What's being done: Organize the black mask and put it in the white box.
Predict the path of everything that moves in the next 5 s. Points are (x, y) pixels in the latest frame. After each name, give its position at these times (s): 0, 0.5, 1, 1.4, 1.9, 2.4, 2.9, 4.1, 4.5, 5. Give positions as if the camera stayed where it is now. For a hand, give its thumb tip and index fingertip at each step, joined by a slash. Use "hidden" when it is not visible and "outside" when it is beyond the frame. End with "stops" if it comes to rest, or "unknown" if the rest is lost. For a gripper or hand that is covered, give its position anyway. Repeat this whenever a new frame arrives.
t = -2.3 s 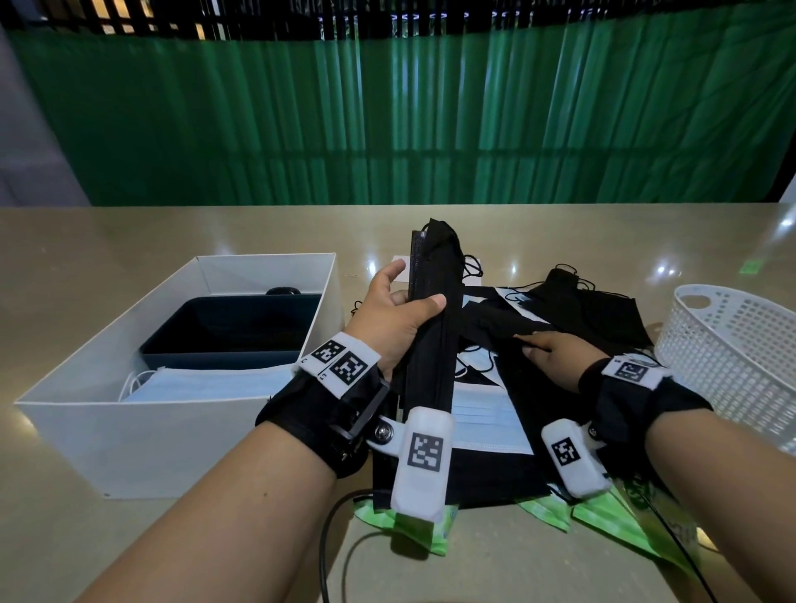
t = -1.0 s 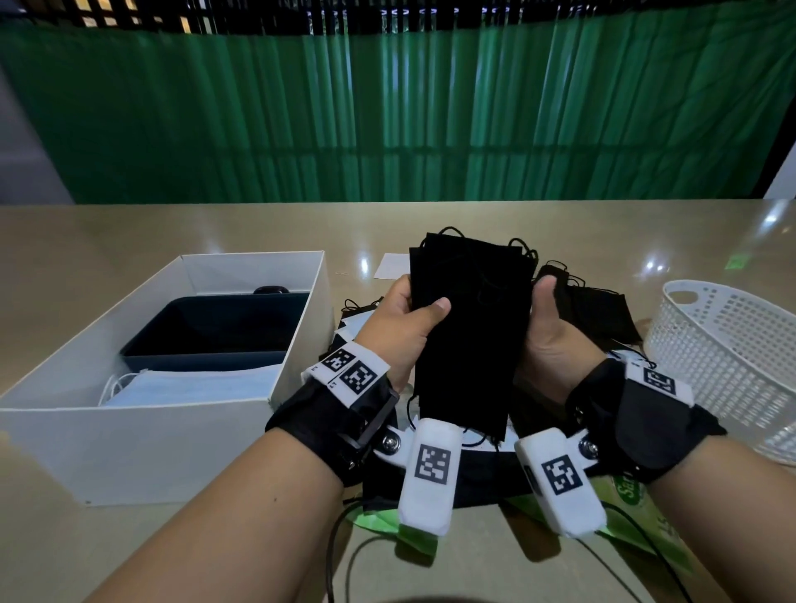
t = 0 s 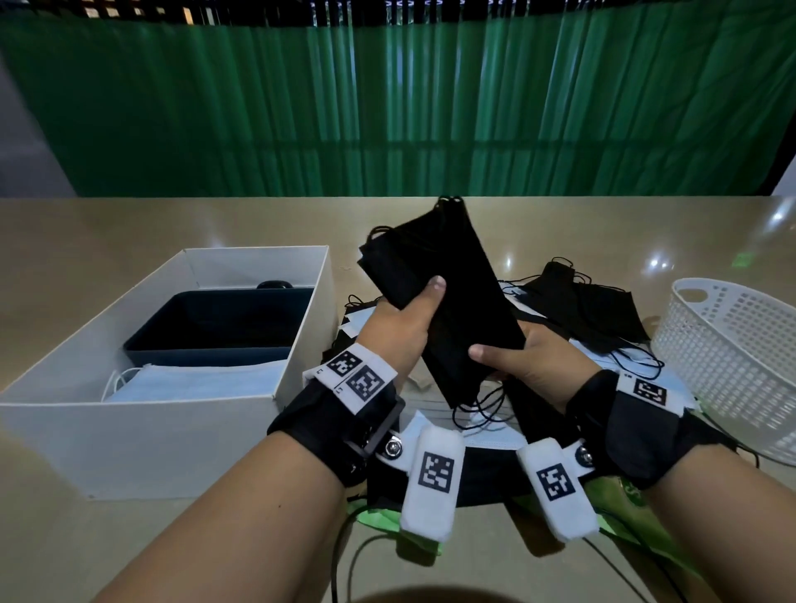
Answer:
stack of black masks: (445, 296) (514, 311) (530, 314) (526, 329) (532, 335) (546, 347) (554, 352) (552, 333) (573, 324) (545, 318)
left hand: (452, 270)/(445, 285) (446, 301)/(452, 299) (417, 277)/(422, 291) (465, 327)/(453, 341) (454, 323)/(448, 295) (464, 311)/(473, 297) (473, 331)/(492, 311) (469, 333)/(480, 331) (449, 320)/(447, 319) (495, 334)/(481, 347)
right hand: (467, 350)/(464, 339) (572, 306)/(542, 309) (592, 310)/(564, 312) (600, 279)/(570, 279) (610, 280)/(571, 274) (614, 283)/(582, 281) (621, 284)/(584, 278) (621, 275)/(586, 272) (645, 280)/(616, 281) (620, 274)/(583, 273)

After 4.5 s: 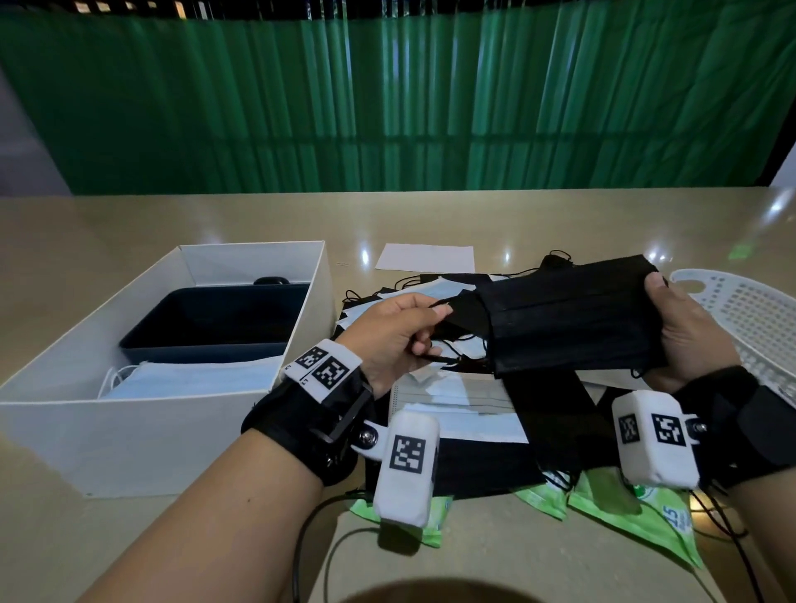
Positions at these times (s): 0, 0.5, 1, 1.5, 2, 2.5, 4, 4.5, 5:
stack of black masks: (570, 316) (542, 310) (444, 285) (283, 248) (206, 267) (233, 282) hidden hidden hidden
stack of black masks: hidden hidden hidden hidden hidden hidden (497, 316) (497, 316) (514, 314)
black mask: hidden hidden hidden hidden hidden hidden (543, 398) (543, 398) (557, 413)
left hand: (446, 313)/(443, 312) (492, 326)/(478, 339) (386, 264)/(391, 252) (209, 254)/(218, 223) (147, 256)/(155, 252) (190, 269)/(203, 271) (407, 229)/(406, 225) (484, 320)/(472, 331) (485, 308)/(479, 317)
right hand: (642, 271)/(613, 271) (617, 264)/(580, 265) (510, 262)/(496, 261) (358, 225)/(362, 237) (276, 328)/(260, 301) (274, 330)/(261, 294) (482, 316)/(473, 320) (557, 386)/(590, 391) (547, 399)/(571, 398)

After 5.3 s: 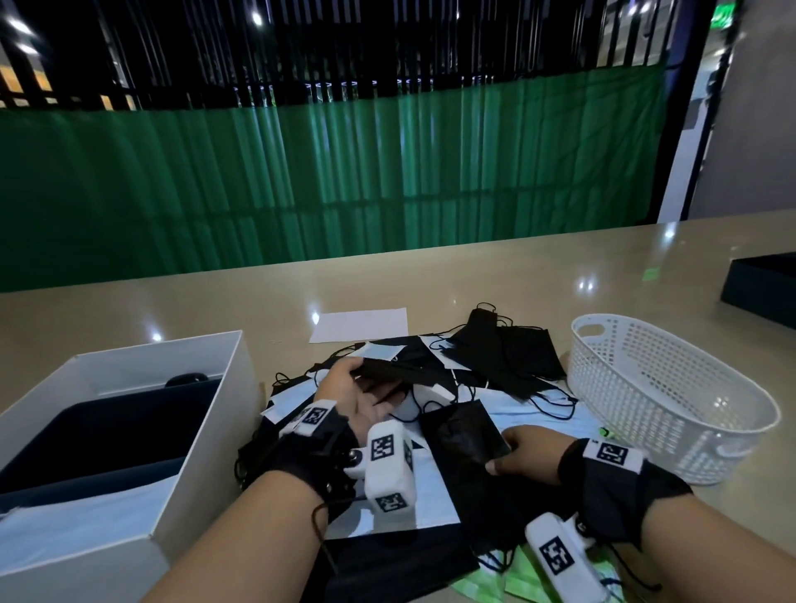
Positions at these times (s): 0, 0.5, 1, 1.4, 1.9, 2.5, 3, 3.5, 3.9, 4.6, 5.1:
stack of black masks: (400, 373) (389, 442) (392, 446) (401, 448) (397, 449) (395, 448) (375, 446) (370, 448) stops
black mask: (473, 460) (504, 373) hidden hidden hidden hidden hidden hidden hidden hidden hidden
black mask: hidden hidden hidden hidden hidden hidden (462, 372) (472, 380) (466, 364) (458, 383) (455, 388)
left hand: (369, 363)/(383, 368) (361, 425)/(385, 419) (372, 399)/(406, 417) (378, 429)/(389, 415) (378, 428)/(387, 414) (376, 425)/(385, 414) (355, 413)/(373, 415) (348, 412)/(370, 416) stops
right hand: (481, 463)/(500, 461) (510, 358)/(510, 350) (412, 422)/(414, 415) (454, 378)/(462, 369) (485, 384)/(503, 354) (485, 345)/(482, 354) (453, 438)/(473, 444) (485, 392)/(508, 389) (503, 366)/(505, 369) (487, 407)/(496, 383) (481, 390)/(487, 381)

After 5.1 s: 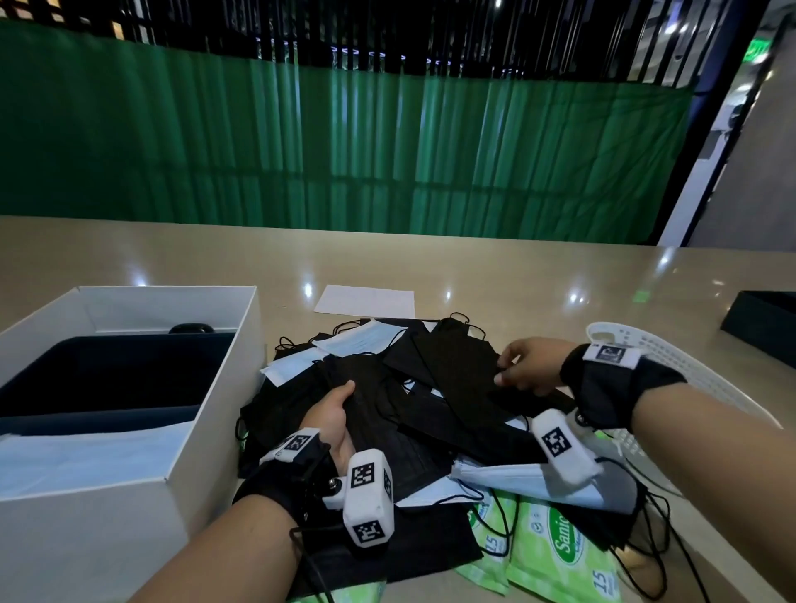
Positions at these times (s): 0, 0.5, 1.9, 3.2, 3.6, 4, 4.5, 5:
stack of black masks: (386, 425) (384, 425) (388, 424) (417, 361) (405, 389) (403, 406) (418, 357) (437, 404)
black mask: (466, 375) (480, 333) (478, 358) hidden hidden hidden hidden hidden
left hand: (356, 381)/(381, 393) (357, 380)/(386, 393) (356, 380)/(382, 393) (367, 300)/(397, 335) (415, 361)/(409, 332) (412, 360)/(414, 350) (358, 324)/(360, 310) (381, 364)/(392, 364)
right hand: (493, 381)/(499, 373) (503, 331)/(513, 331) (508, 374)/(515, 381) (432, 361)/(417, 339) (412, 409)/(423, 366) (396, 429)/(391, 394) (471, 373)/(462, 375) (484, 383)/(466, 390)

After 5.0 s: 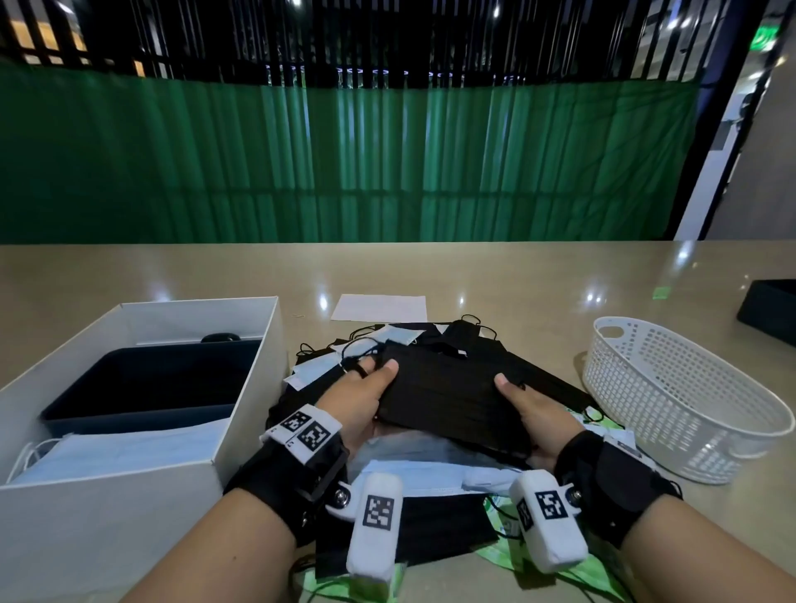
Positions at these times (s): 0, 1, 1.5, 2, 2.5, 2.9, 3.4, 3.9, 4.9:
stack of black masks: (450, 398) (453, 398) (458, 406) (459, 397) (464, 387) (461, 399) (455, 411) (433, 388) (449, 388)
left hand: (396, 362)/(406, 362) (376, 364)/(368, 367) (405, 428)/(389, 426) (398, 403)/(386, 412) (365, 316)/(370, 330) (411, 399)/(393, 401) (411, 384)/(385, 403) (387, 360)/(381, 375) (419, 345)/(414, 355)
right hand: (494, 377)/(477, 384) (496, 394)/(486, 394) (501, 389)/(487, 383) (502, 388)/(491, 382) (504, 388)/(495, 386) (507, 385)/(496, 379) (506, 385)/(487, 386) (504, 380)/(494, 393) (499, 406)/(464, 395)

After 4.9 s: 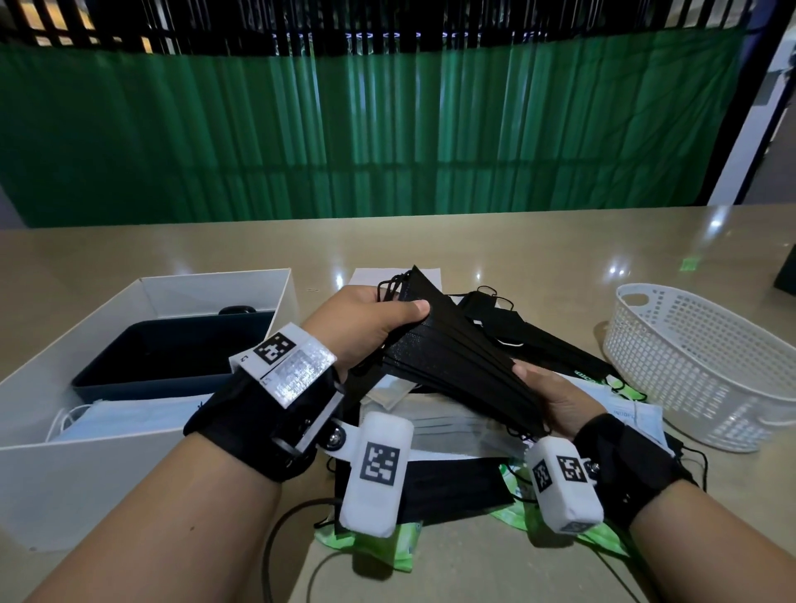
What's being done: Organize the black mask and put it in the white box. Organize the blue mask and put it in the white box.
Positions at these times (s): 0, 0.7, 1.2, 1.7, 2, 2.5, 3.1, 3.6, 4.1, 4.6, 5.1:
stack of black masks: (463, 354) (391, 294) (212, 265) (87, 305) (138, 308) (189, 333) (206, 356) hidden hidden hidden hidden
light blue mask: (445, 435) (445, 435) (445, 435) (445, 435) (445, 435) (445, 435) (445, 435) (445, 435) (445, 435) (456, 428) (442, 369)
light blue mask: hidden hidden hidden hidden (499, 375) (499, 375) (499, 375) (499, 375) (499, 375) (532, 392) (546, 337)
left hand: (431, 310)/(426, 320) (341, 261)/(337, 275) (169, 223)/(143, 251) (84, 255)/(25, 284) (132, 258)/(90, 278) (153, 321)/(138, 317) (167, 293)/(136, 289) (349, 230)/(343, 237) (437, 401)/(405, 413) (438, 410)/(432, 396) (422, 352)/(421, 349)
right hand: (515, 372)/(478, 363) (479, 309)/(448, 303) (363, 296)/(367, 296) (243, 347)/(254, 309) (238, 352)/(255, 310) (241, 354)/(257, 312) (238, 351)/(254, 310) (406, 335)/(395, 324) (553, 376)/(561, 381) (557, 390)/(562, 383) (584, 329)/(590, 342)

